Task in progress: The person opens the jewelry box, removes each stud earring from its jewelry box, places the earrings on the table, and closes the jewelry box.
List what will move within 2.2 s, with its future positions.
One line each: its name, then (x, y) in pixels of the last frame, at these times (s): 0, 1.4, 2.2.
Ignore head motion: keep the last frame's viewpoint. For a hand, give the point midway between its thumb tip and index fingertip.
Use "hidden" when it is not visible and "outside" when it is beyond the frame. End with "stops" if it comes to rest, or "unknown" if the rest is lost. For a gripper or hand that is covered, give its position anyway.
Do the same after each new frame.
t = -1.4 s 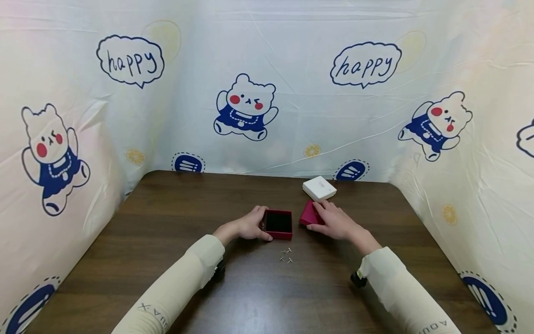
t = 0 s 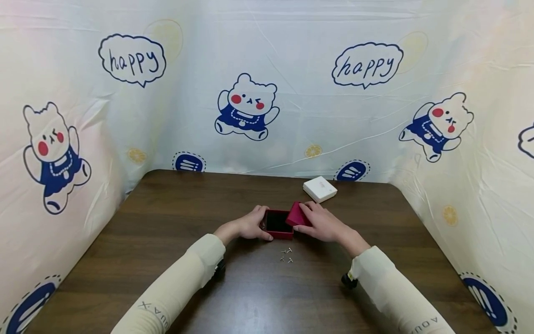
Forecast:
red jewelry box lid: (298, 215) (282, 219) (277, 219)
right hand: (289, 217) (270, 219) (265, 221)

